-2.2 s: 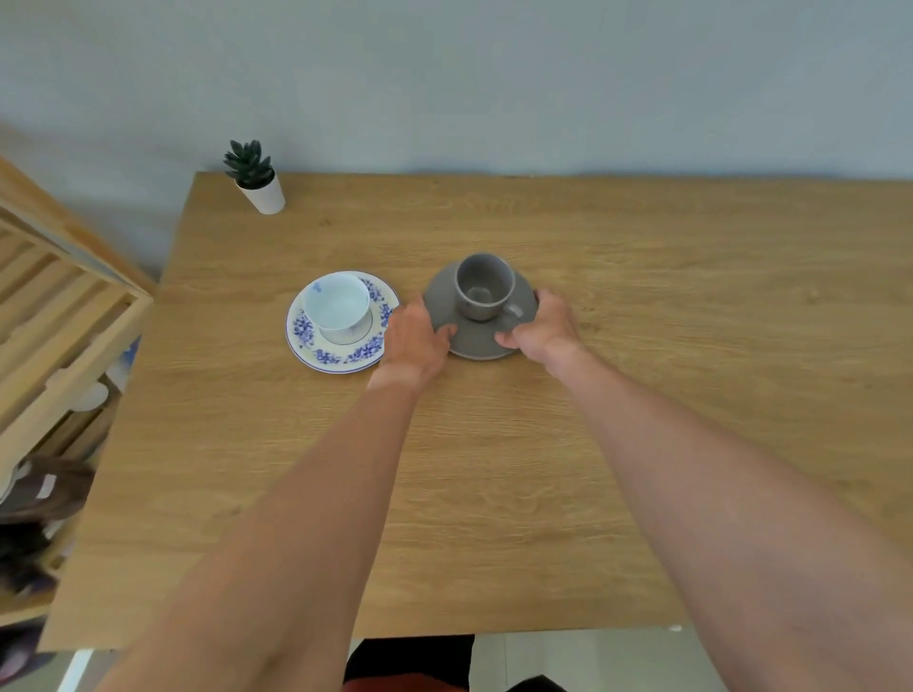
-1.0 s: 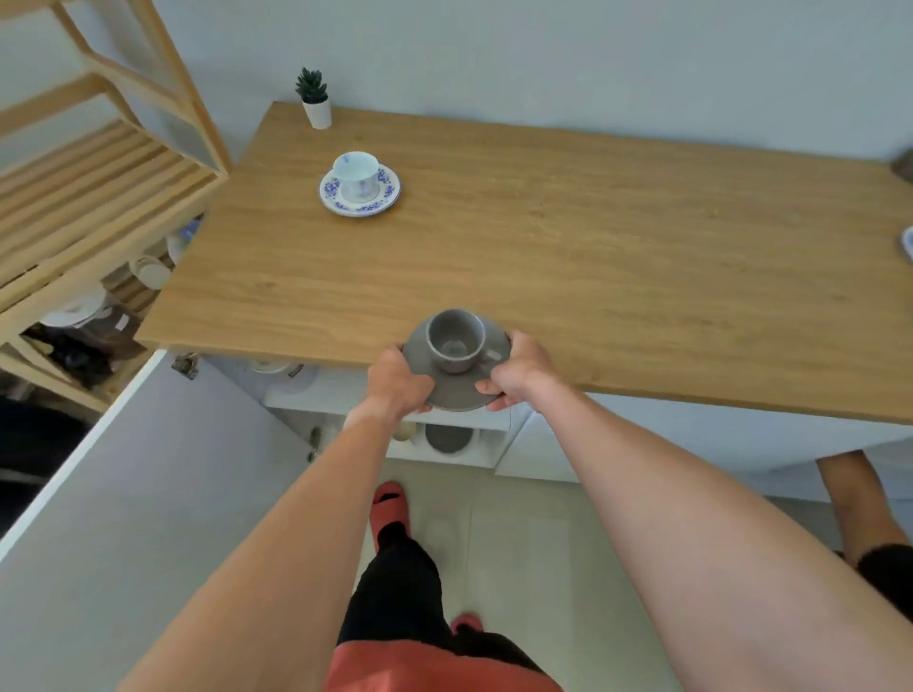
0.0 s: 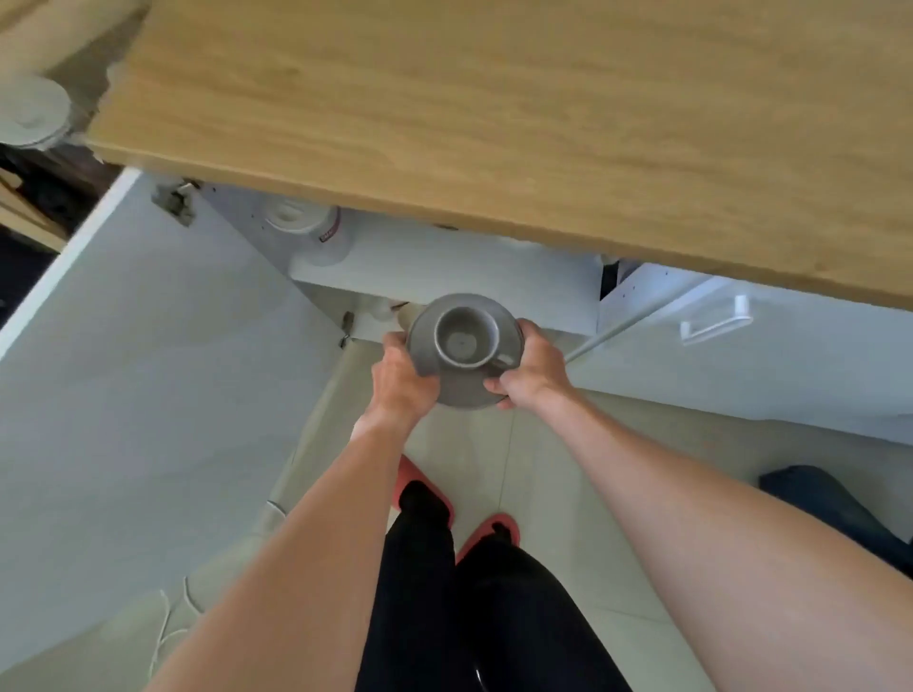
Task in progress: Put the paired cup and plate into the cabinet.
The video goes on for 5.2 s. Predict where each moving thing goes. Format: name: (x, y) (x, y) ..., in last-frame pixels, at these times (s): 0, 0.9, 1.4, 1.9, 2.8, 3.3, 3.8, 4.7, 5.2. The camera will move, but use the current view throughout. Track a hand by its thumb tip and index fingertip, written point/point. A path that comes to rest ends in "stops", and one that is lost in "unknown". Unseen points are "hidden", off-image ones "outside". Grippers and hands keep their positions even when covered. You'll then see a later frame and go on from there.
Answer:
gray cup and saucer: (465, 347) (436, 268) (434, 255) stops
blue floral white cup and saucer: outside outside outside outside outside outside outside (475, 289) (508, 338)
left hand: (435, 372)/(413, 341) (410, 286)/(401, 258) (408, 269)/(393, 261) (395, 328)/(388, 316) outside outside outside (411, 297)/(404, 282) (464, 344)/(445, 325)
right hand: (486, 382)/(498, 332) (445, 294)/(464, 275) (453, 283)/(482, 267) (474, 348)/(496, 320) outside outside outside (500, 339)/(536, 282) (523, 374)/(551, 340)

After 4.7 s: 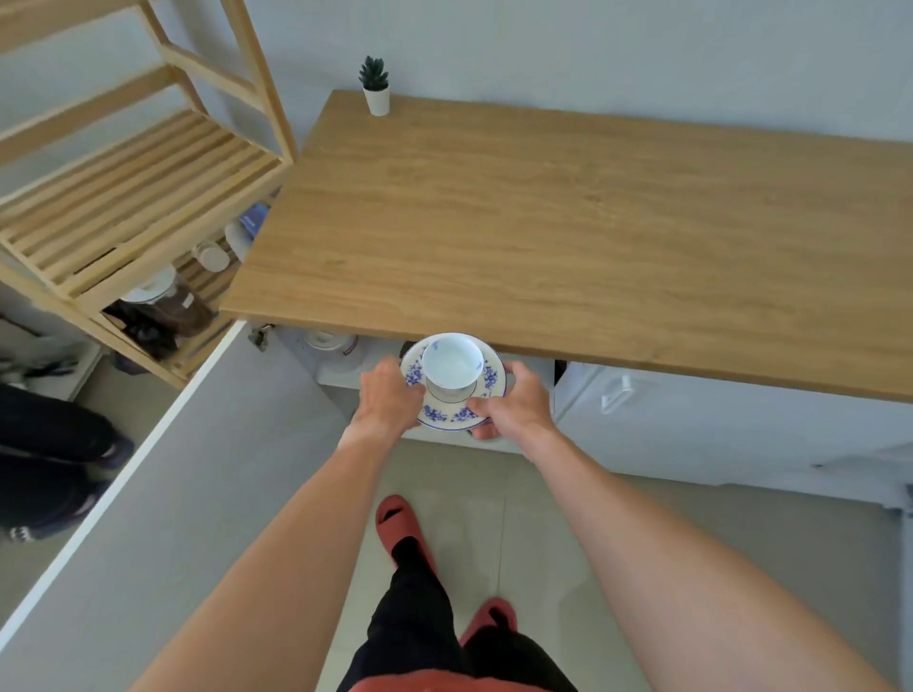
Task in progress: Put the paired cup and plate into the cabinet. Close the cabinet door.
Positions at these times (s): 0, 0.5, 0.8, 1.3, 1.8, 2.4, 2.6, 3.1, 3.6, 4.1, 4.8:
blue floral white cup and saucer: (452, 378) (480, 412) (492, 398) (496, 376) (499, 360) stops
white cabinet door: (171, 507) (171, 507) (171, 507) (171, 507) (171, 507) (171, 507) (171, 507) (171, 507) (247, 476) (274, 483) (327, 451)
left hand: (414, 385)/(410, 377) (450, 417)/(437, 405) (471, 400)/(457, 389) (473, 377)/(464, 369) (477, 365)/(465, 354) (425, 434)/(414, 430) (365, 497)/(352, 487) (61, 682)/(32, 665) outside outside outside/(351, 631)
right hand: (468, 406)/(486, 372) (492, 435)/(509, 411) (498, 418)/(515, 399) (499, 394)/(513, 380) (507, 373)/(520, 367) (488, 446)/(506, 421) (432, 507)/(446, 469) (200, 610)/(200, 547) outside/(56, 636) outside/(240, 633) (454, 673)/(466, 609)

